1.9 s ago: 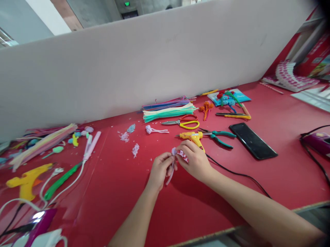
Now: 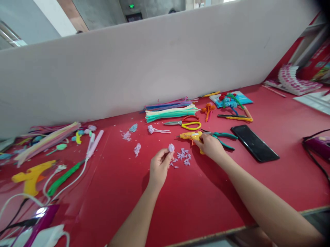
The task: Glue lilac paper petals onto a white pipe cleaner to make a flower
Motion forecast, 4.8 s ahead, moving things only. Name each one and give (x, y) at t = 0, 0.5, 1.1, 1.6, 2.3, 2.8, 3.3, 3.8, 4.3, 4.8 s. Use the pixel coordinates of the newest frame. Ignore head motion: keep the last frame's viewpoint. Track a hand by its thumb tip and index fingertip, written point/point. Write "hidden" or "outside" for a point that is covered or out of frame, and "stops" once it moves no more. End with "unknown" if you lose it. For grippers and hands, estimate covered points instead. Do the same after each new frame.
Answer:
lilac flower on a pipe cleaner stem: (171, 150) (168, 149) (163, 149) (163, 152) (164, 152) (164, 153) (164, 152) (164, 153) (164, 153) (161, 152)
yellow hot glue gun: (194, 137) (192, 134) (191, 139) (191, 158) (193, 158) (193, 157) (192, 157) (193, 157) (192, 158) (193, 144)
left hand: (172, 153)/(173, 156) (168, 152)/(171, 155) (166, 151)/(169, 152) (165, 154)/(167, 159) (165, 154)/(170, 156) (165, 154)/(170, 157) (165, 154)/(170, 156) (165, 155)/(170, 156) (165, 154)/(170, 156) (163, 154)/(165, 158)
right hand: (196, 139)/(200, 142) (192, 142)/(192, 142) (186, 147)/(186, 152) (187, 166)/(184, 165) (188, 164)/(189, 168) (188, 163)/(191, 169) (187, 164)/(189, 169) stops

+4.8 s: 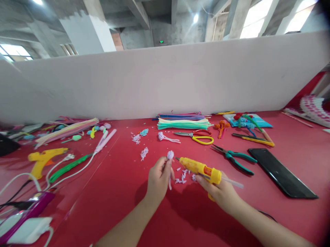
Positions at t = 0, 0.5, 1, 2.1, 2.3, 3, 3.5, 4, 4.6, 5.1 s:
lilac flower on a pipe cleaner stem: (170, 157) (175, 160) (176, 161) (189, 170) (189, 171) (190, 173) stops
yellow hot glue gun: (205, 157) (206, 147) (210, 151) stops
left hand: (172, 160)/(173, 166) (177, 162)/(181, 166) (178, 163)/(181, 170) (186, 175)/(186, 180) (187, 176)/(187, 182) (190, 175)/(194, 182) (192, 176)/(192, 185) stops

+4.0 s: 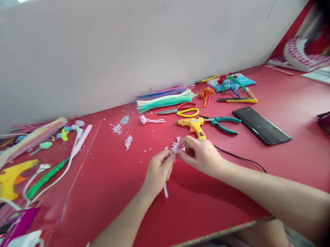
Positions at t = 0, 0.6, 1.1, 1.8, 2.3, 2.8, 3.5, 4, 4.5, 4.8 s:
lilac flower on a pipe cleaner stem: (174, 151) (175, 151) (175, 151) (175, 150) (174, 150) (175, 149) (170, 159) (158, 146) (152, 142) (153, 142)
yellow hot glue gun: (193, 124) (193, 124) (193, 124) (193, 124) (193, 124) (193, 124) (193, 124) (198, 113) (190, 143) (188, 145)
left hand: (176, 154)/(179, 160) (177, 154)/(178, 162) (177, 154)/(177, 163) (177, 154)/(177, 163) (176, 154)/(177, 162) (175, 155)/(178, 155) (165, 163)/(175, 156) (159, 152)/(163, 152) (155, 144)/(159, 149) (156, 145)/(159, 153)
right hand: (180, 152)/(179, 149) (181, 152)/(181, 150) (179, 152)/(180, 150) (180, 152)/(180, 149) (182, 152)/(180, 149) (183, 152)/(181, 148) (196, 128)/(204, 130) (195, 127)/(194, 123) (183, 153)/(179, 152) (182, 154)/(180, 156)

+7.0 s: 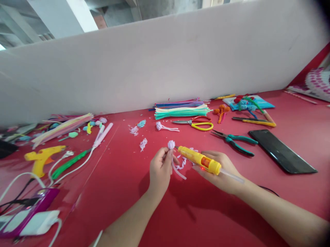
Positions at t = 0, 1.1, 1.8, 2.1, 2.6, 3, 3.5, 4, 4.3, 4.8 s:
lilac flower on a pipe cleaner stem: (171, 148) (175, 149) (178, 150) (185, 156) (189, 158) stops
yellow hot glue gun: (201, 161) (209, 138) stops
left hand: (173, 150)/(174, 156) (176, 152)/(179, 156) (179, 153)/(182, 158) (185, 158)/(188, 164) (188, 160)/(191, 167) stops
right hand: (195, 167)/(199, 169) (198, 164)/(196, 165) (200, 161)/(195, 163) (197, 158)/(192, 158) (195, 156)/(193, 159) (197, 156)/(196, 158) (195, 159)/(193, 157) stops

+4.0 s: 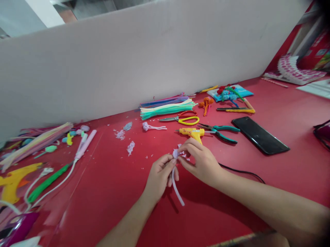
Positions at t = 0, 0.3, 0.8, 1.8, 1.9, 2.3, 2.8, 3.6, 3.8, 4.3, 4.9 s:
lilac flower on a pipe cleaner stem: (175, 156) (175, 156) (175, 156) (170, 153) (169, 152) (182, 164) (194, 173) (207, 196) (197, 181) (197, 178) (177, 157)
yellow hot glue gun: (194, 133) (194, 133) (194, 133) (194, 135) (193, 134) (180, 132) (169, 150) (174, 157) (168, 152) (179, 148) (198, 143)
left hand: (177, 159)/(178, 165) (176, 159)/(178, 164) (177, 159)/(179, 164) (170, 156)/(174, 160) (169, 156)/(174, 159) (184, 169)/(187, 171) (193, 177)/(196, 181) (207, 199)/(212, 200) (197, 185)/(202, 191) (196, 183)/(201, 189) (179, 163)/(181, 168)
right hand: (182, 157)/(178, 155) (182, 157)/(178, 155) (182, 157)/(179, 156) (196, 139)/(205, 142) (197, 138)/(203, 142) (186, 140)/(189, 143) (190, 140)/(189, 135) (195, 143)/(206, 156) (200, 135)/(192, 151) (182, 162)/(176, 164) (184, 159)/(187, 153)

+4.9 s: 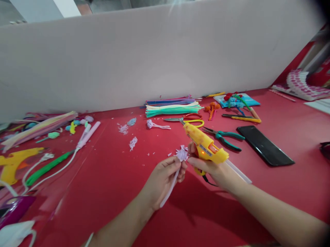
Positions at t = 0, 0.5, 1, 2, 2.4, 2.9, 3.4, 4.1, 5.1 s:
lilac flower on a pipe cleaner stem: (181, 156) (184, 162) (183, 173) (177, 167) (175, 168) (172, 161) (176, 164) (182, 165) (164, 149)
yellow hot glue gun: (204, 145) (207, 152) (203, 160) (203, 146) (202, 144) (202, 145) (202, 146) (203, 155) (205, 151)
left hand: (183, 163)/(184, 168) (182, 166)/(185, 170) (179, 173)/(187, 169) (172, 170)/(180, 165) (171, 170)/(177, 163) (171, 165)/(173, 166) (173, 170)/(173, 173) (183, 172)/(181, 175) (167, 154)/(166, 160)
right hand: (190, 159)/(193, 153) (186, 164)/(191, 157) (183, 173)/(181, 167) (190, 156)/(189, 156) (191, 153)/(189, 155) (191, 155)/(189, 155) (190, 156)/(188, 155) (183, 168)/(182, 161) (195, 160)/(194, 165)

